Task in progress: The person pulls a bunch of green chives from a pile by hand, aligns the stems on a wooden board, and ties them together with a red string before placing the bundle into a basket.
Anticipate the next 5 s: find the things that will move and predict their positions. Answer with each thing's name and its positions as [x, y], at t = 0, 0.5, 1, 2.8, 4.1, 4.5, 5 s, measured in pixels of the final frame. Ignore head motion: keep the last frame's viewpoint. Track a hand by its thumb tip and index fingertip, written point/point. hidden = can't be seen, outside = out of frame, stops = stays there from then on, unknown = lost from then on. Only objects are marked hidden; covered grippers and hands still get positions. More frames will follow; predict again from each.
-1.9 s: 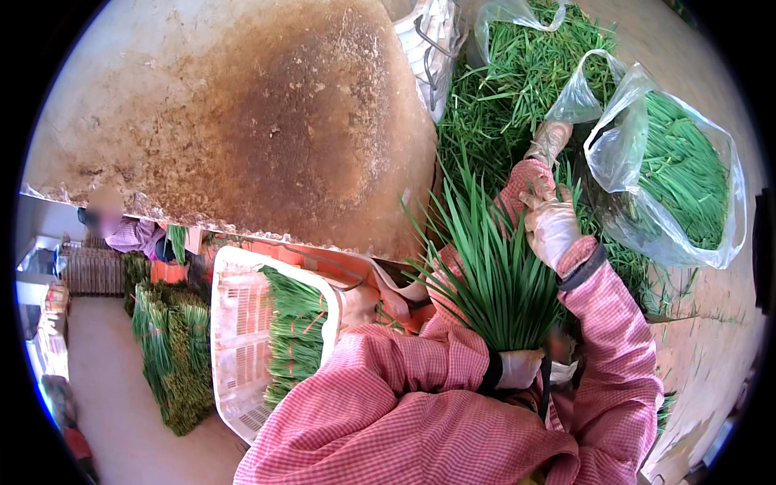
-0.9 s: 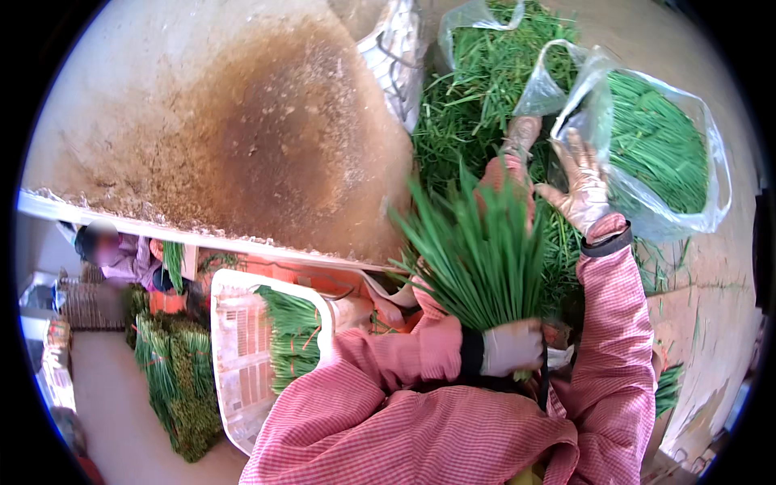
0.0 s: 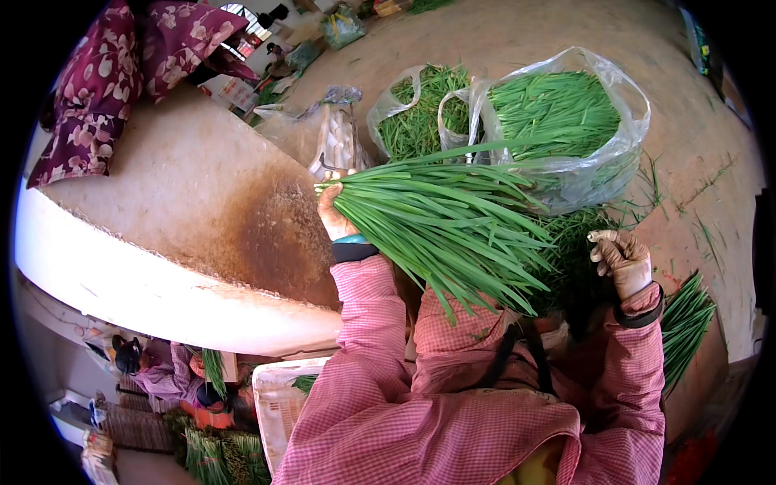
bunch of green chives: [430, 218] [447, 232] [452, 242] [455, 316] [479, 345] [456, 332] [459, 337]
left hand: [340, 186]/[338, 173] [368, 190]/[367, 181] [376, 200]/[363, 188] [438, 369]/[455, 323] [456, 385]/[476, 355] [440, 380]/[463, 361] [453, 385]/[465, 357]
right hand: [600, 242]/[593, 238] [506, 239]/[507, 229] [502, 239]/[498, 237] [516, 198]/[517, 157] [505, 286]/[504, 271] [511, 307]/[511, 294] [575, 260]/[580, 249]

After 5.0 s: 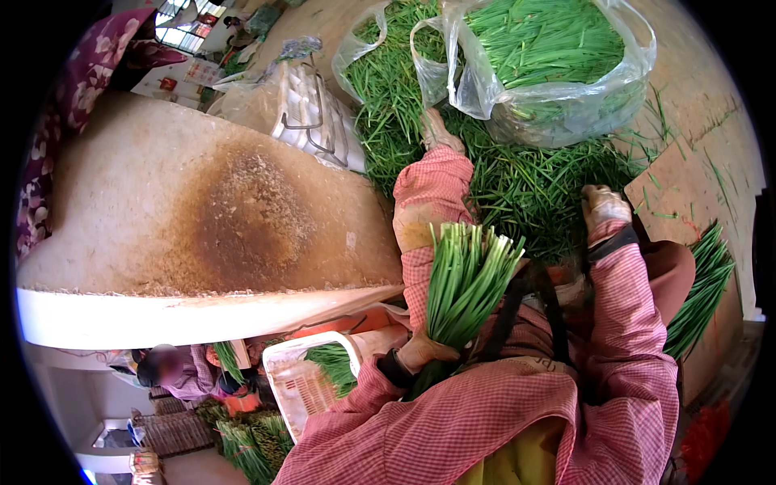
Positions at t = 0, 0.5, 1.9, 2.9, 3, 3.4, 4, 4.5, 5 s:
bunch of green chives: [463, 293] [469, 294] [457, 271] [697, 275] [692, 268] [717, 265] stops
bunch of green chives: hidden hidden hidden hidden hidden hidden [544, 62] [545, 65] [567, 42]
left hand: [461, 356]/[471, 323] [468, 355]/[474, 319] [443, 341]/[463, 320] [655, 344]/[677, 303] [657, 325]/[678, 294] [542, 150]/[522, 121] [476, 99]/[476, 93] [471, 101]/[471, 96] [538, 72]/[504, 35]
right hand: [585, 203]/[590, 190] [544, 198]/[544, 194] [548, 249]/[560, 212] [691, 265]/[719, 292] [689, 259]/[718, 280] [713, 174]/[737, 167] [513, 96]/[486, 55] [527, 70]/[521, 54] [550, 31]/[544, 27]

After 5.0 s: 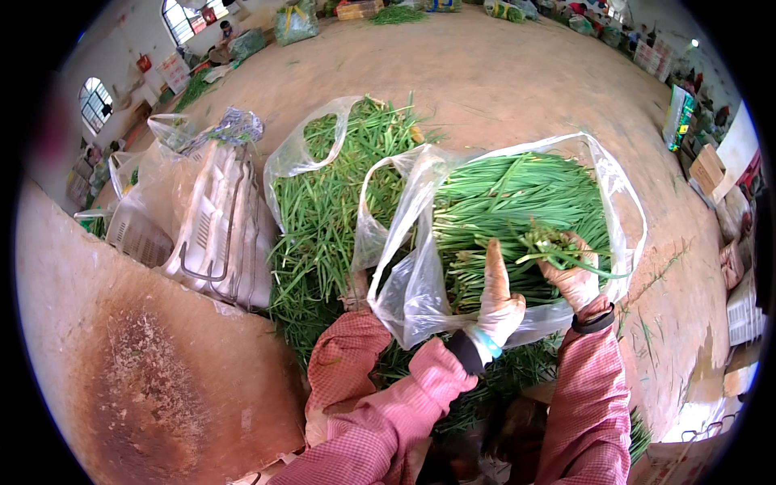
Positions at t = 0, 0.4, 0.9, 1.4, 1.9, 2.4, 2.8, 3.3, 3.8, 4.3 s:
bunch of green chives: [558, 251] [532, 274] [692, 259] [411, 446] [333, 431] [402, 455] outside outside [375, 471] [348, 473]
left hand: [512, 293]/[495, 242] [526, 271]/[515, 238] [481, 313]/[487, 273] [433, 481]/[424, 432] outside/[311, 422] [339, 482]/[343, 461] [299, 478]/[324, 472] outside outside outside
right hand: [551, 247]/[545, 234] [510, 289]/[511, 260] unknown

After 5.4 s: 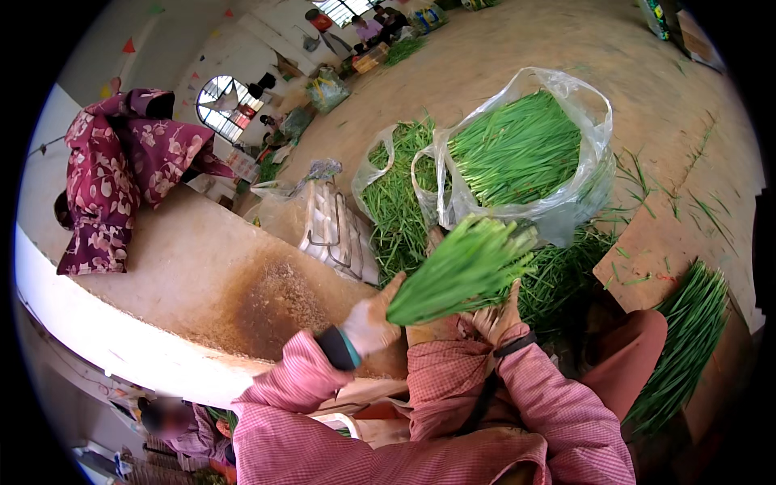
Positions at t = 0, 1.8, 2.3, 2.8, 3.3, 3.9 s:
bunch of green chives: [455, 273] [482, 373] [468, 378] [482, 371] [479, 374] [468, 377]
left hand: [401, 323]/[404, 279] [473, 406]/[472, 380] [455, 386]/[470, 382] [467, 406]/[471, 388] [466, 403]/[471, 383] [449, 388]/[471, 379]
right hand: [520, 278]/[478, 275] [539, 283]/[536, 288] [483, 351]/[487, 350] [503, 315]/[510, 263] [509, 277]/[517, 250] [557, 334]/[557, 327]

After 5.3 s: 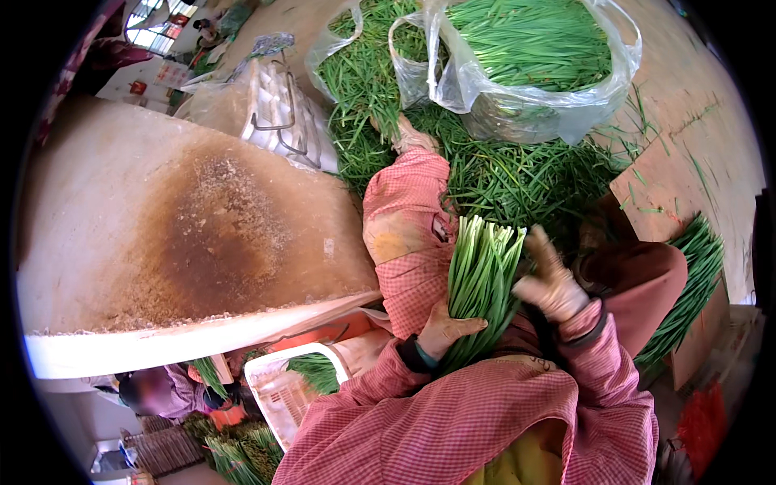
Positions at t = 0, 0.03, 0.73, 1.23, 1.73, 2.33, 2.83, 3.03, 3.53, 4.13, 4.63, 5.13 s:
bunch of green chives: [480, 291] [482, 291] [493, 295] [482, 294] [479, 304] [447, 246] [364, 178] [380, 186] [401, 207] [439, 263] [436, 257] [435, 253]
left hand: [482, 323]/[482, 293] [484, 323]/[484, 292] [478, 330]/[490, 329] [470, 326]/[485, 315] [488, 297]/[508, 266] [442, 167]/[443, 138] [261, 130]/[263, 127] [286, 137]/[283, 130] [345, 152]/[317, 135] [495, 342]/[496, 339] [503, 343]/[501, 338] [503, 341]/[502, 337]
right hand: [520, 279]/[537, 227] [507, 293]/[531, 233] [548, 242]/[566, 222] [562, 261]/[556, 225] [495, 256]/[510, 197] [476, 256]/[457, 217] [527, 237]/[521, 234] [485, 237]/[481, 230] [449, 205]/[449, 200] [528, 231]/[525, 220] [474, 248]/[481, 240] [520, 267]/[522, 262]

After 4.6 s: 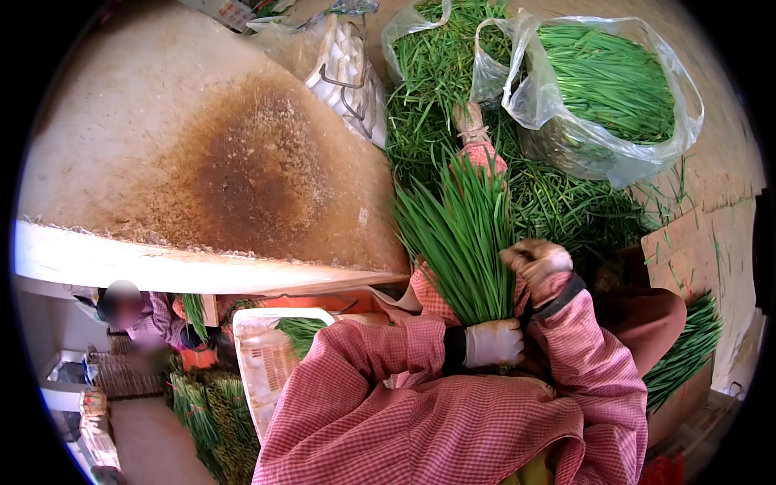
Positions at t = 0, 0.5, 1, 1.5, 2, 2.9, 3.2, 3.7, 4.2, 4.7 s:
bunch of green chives: [690, 346] [690, 346] [690, 346] [690, 346] [690, 346] [690, 346] [680, 351] [686, 345] [681, 344] [668, 342]
bunch of green chives: [468, 257] [470, 253] [458, 219] [413, 194] [515, 206] [658, 430] [670, 402] [675, 355] [675, 354] [668, 356]
red string: hidden hidden hidden hidden hidden [695, 305] [695, 305] [695, 305] [695, 305] [687, 289]
left hand: [508, 358]/[507, 353] [510, 357]/[509, 352] [450, 211]/[427, 163] [384, 204]/[395, 173] [531, 207]/[533, 160] [673, 346]/[685, 294] [670, 318]/[675, 298] [688, 351]/[681, 309] [684, 366]/[685, 313] [690, 304]/[679, 284]
right hand: [511, 259]/[518, 253] [543, 290]/[545, 286] [460, 257]/[505, 165] [421, 215]/[378, 146] [493, 259]/[524, 205] [672, 433]/[676, 417] [684, 400]/[687, 391] [678, 345]/[687, 366] [681, 363]/[681, 373] [680, 375]/[680, 377]

